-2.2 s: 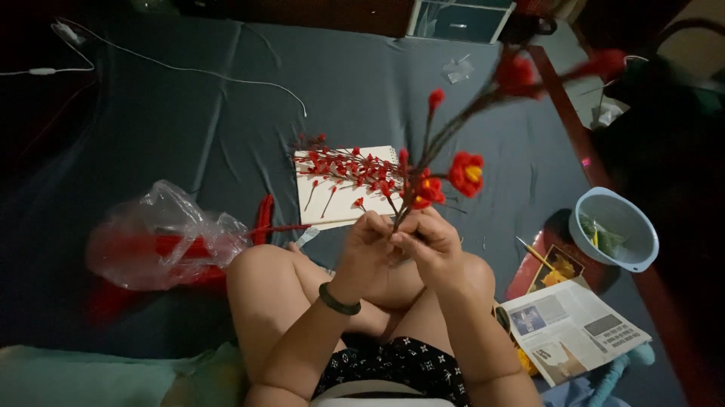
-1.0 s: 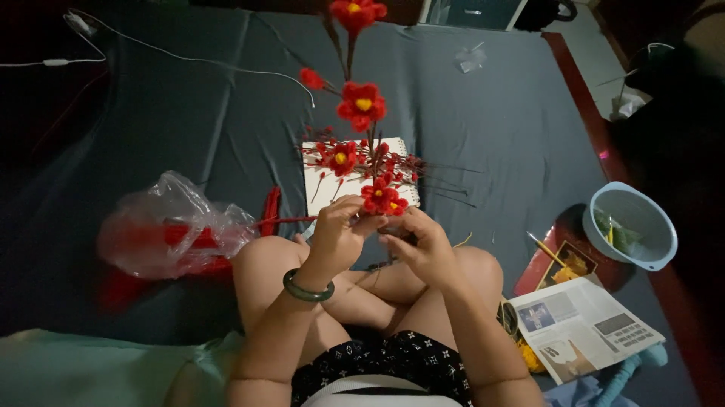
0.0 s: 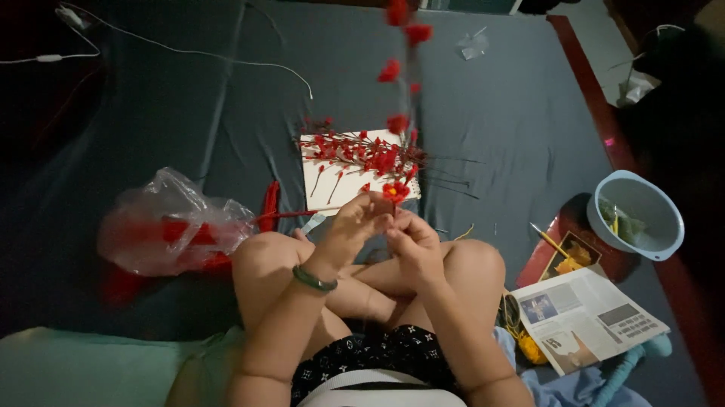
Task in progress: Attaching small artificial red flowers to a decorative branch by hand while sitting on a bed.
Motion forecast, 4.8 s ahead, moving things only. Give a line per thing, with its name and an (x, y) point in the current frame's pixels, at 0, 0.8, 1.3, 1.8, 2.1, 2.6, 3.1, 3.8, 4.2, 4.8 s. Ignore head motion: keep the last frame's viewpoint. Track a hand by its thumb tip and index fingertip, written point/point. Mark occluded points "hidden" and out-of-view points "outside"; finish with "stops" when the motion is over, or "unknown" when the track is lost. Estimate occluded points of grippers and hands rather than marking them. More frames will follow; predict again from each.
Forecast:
branch with red flowers: (408, 113) (462, 126) (400, 116) (398, 118) (399, 126) (346, 117) (288, 143) (274, 194) (368, 222) (324, 121)
left hand: (395, 218)/(394, 200) (385, 237)/(384, 232) (396, 220)/(390, 215) (386, 227)/(379, 219) (377, 225)/(382, 222) (403, 225)/(390, 211) (387, 210)/(368, 198) (385, 218)/(370, 210) (383, 223)/(372, 212) (394, 217)/(388, 207)
right hand: (389, 230)/(391, 235) (396, 221)/(394, 219) (394, 230)/(393, 228) (386, 238)/(385, 241) (388, 240)/(385, 240) (398, 232)/(397, 230) (386, 230)/(398, 226) (387, 230)/(388, 231) (398, 230)/(399, 231) (387, 238)/(395, 234)

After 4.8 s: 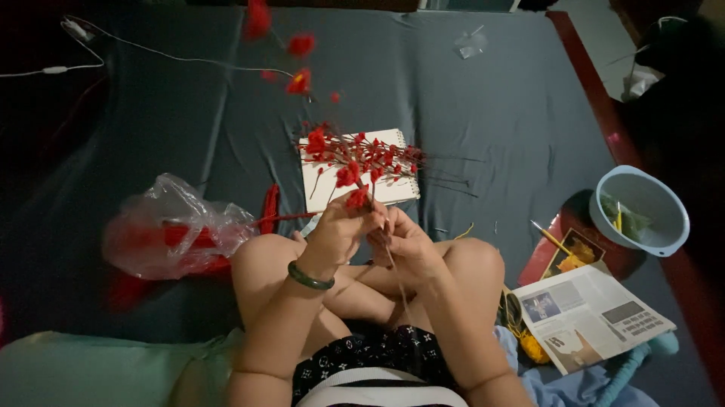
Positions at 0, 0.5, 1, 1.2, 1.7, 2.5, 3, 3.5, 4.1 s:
branch with red flowers: (317, 124) (317, 126) (246, 167) (233, 195) (239, 221) (291, 186) (357, 245) (352, 162) (351, 111)
left hand: (388, 218)/(382, 208) (389, 213)/(381, 211) (383, 210)/(366, 202) (382, 213)/(362, 202) (374, 216)/(369, 212) (377, 230)/(368, 210) (384, 221)/(381, 210) (364, 209)/(367, 205) (376, 223)/(372, 206)
right hand: (382, 239)/(390, 234) (394, 234)/(383, 233) (385, 237)/(393, 216) (382, 237)/(391, 216) (378, 233)/(385, 221) (384, 221)/(390, 228) (357, 259)/(377, 227) (371, 219)/(379, 222) (373, 237)/(374, 239)

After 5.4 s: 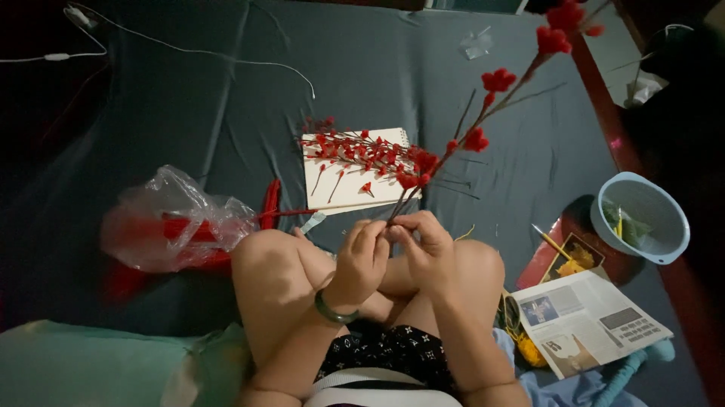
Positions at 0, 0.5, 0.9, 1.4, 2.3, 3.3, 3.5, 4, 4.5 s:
branch with red flowers: (470, 130) (503, 171) (469, 123) (447, 115) (493, 159) (511, 159) (510, 156) (489, 135) (514, 145)
left hand: (386, 235)/(388, 222) (391, 259)/(392, 263) (375, 240)/(381, 243) (368, 239)/(370, 239) (375, 247)/(381, 246) (381, 250)/(387, 254) (386, 252)/(390, 255) (384, 245)/(384, 246) (382, 245)/(385, 248)
right hand: (392, 227)/(394, 223) (391, 257)/(404, 264) (401, 247)/(398, 225) (401, 223)/(410, 222) (398, 234)/(396, 228) (398, 237)/(397, 246) (397, 233)/(391, 243) (404, 235)/(403, 230) (400, 245)/(405, 251)

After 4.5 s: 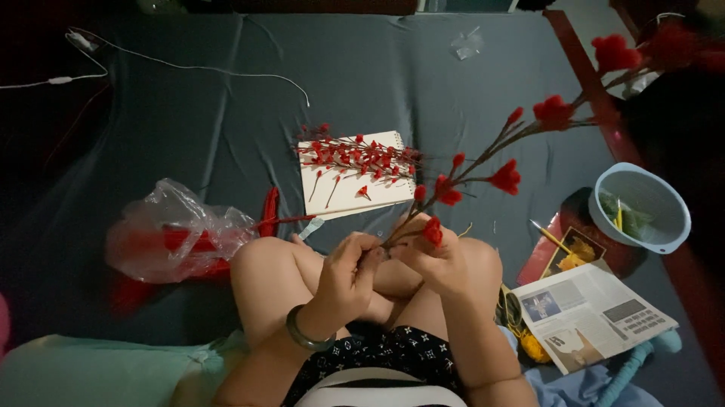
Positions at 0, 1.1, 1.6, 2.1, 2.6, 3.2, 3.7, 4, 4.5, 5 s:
branch with red flowers: (498, 145) (500, 160) (499, 146) (496, 180) (426, 128) (483, 136) (378, 135) (336, 136) (409, 124) (428, 143)
left hand: (374, 249)/(378, 251) (386, 257)/(385, 268) (383, 256)/(387, 267) (395, 264)/(394, 273) (387, 250)/(397, 260) (395, 273)/(394, 275) (392, 241)/(376, 233) (383, 234)/(379, 236) (378, 251)/(381, 248) (381, 254)/(388, 256)
right hand: (393, 248)/(398, 254) (396, 254)/(403, 264) (402, 255)/(405, 256) (397, 256)/(406, 268) (391, 243)/(400, 250) (389, 271)/(397, 269) (373, 247)/(385, 251) (377, 251)/(388, 252) (383, 230)/(393, 236) (386, 246)/(393, 248)

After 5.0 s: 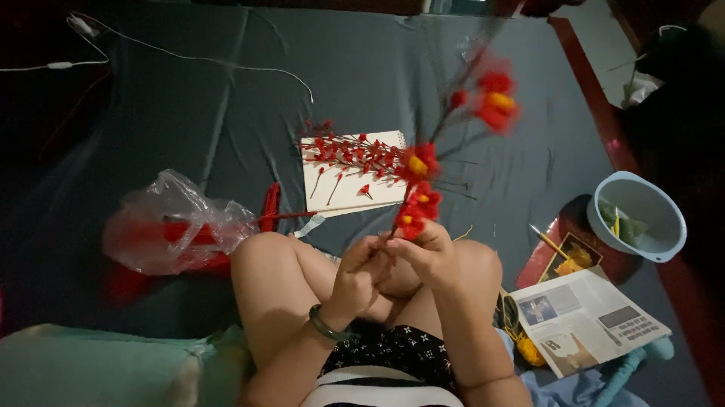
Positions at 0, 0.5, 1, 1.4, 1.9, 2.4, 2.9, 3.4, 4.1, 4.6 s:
branch with red flowers: (436, 141) (440, 135) (411, 132) (431, 126) (364, 159) (353, 170) (345, 175) (365, 172) (351, 174) (373, 168)
left hand: (384, 250)/(391, 253) (378, 247)/(385, 247) (383, 250)/(391, 255) (373, 251)/(381, 254) (355, 262)/(351, 252) (352, 257)/(351, 245) (376, 276)/(372, 257) (363, 271)/(355, 229) (371, 248)/(358, 239) (373, 250)/(364, 241)
right hand: (390, 242)/(397, 244) (373, 251)/(385, 250) (385, 244)/(401, 243) (382, 247)/(386, 250) (367, 265)/(372, 264) (361, 288)/(367, 288) (355, 295)/(365, 297) (366, 295)/(374, 293) stops

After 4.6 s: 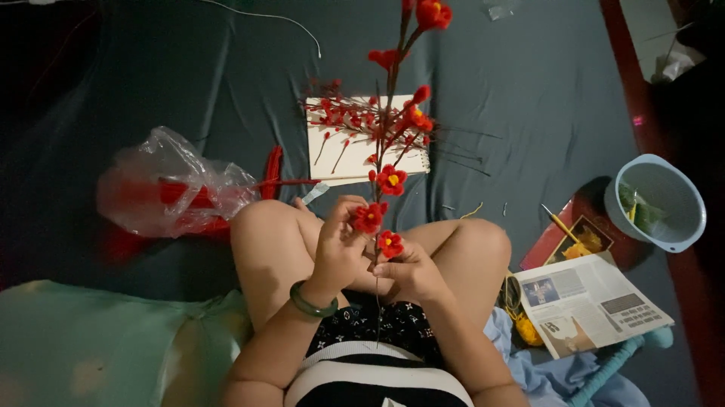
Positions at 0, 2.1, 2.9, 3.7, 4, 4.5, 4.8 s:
branch with red flowers: (385, 136) (490, 158) (491, 109) (478, 112) (490, 104) (496, 117) (503, 122)
small red bud on a stem: (340, 155) (340, 155) (338, 159) (405, 170) (404, 186) (419, 184) (421, 191)
left hand: (381, 226)/(371, 215) (375, 183)/(390, 187) (331, 168)/(323, 165) (399, 191)/(395, 188) (401, 195)/(398, 193) (401, 213)/(390, 205) (398, 210)/(392, 202)
right hand: (367, 268)/(376, 266) (412, 243)/(439, 244) (420, 199)/(426, 199) (410, 198)/(417, 198) (407, 200)/(415, 199) (400, 213)/(412, 213) (405, 210)/(411, 211)

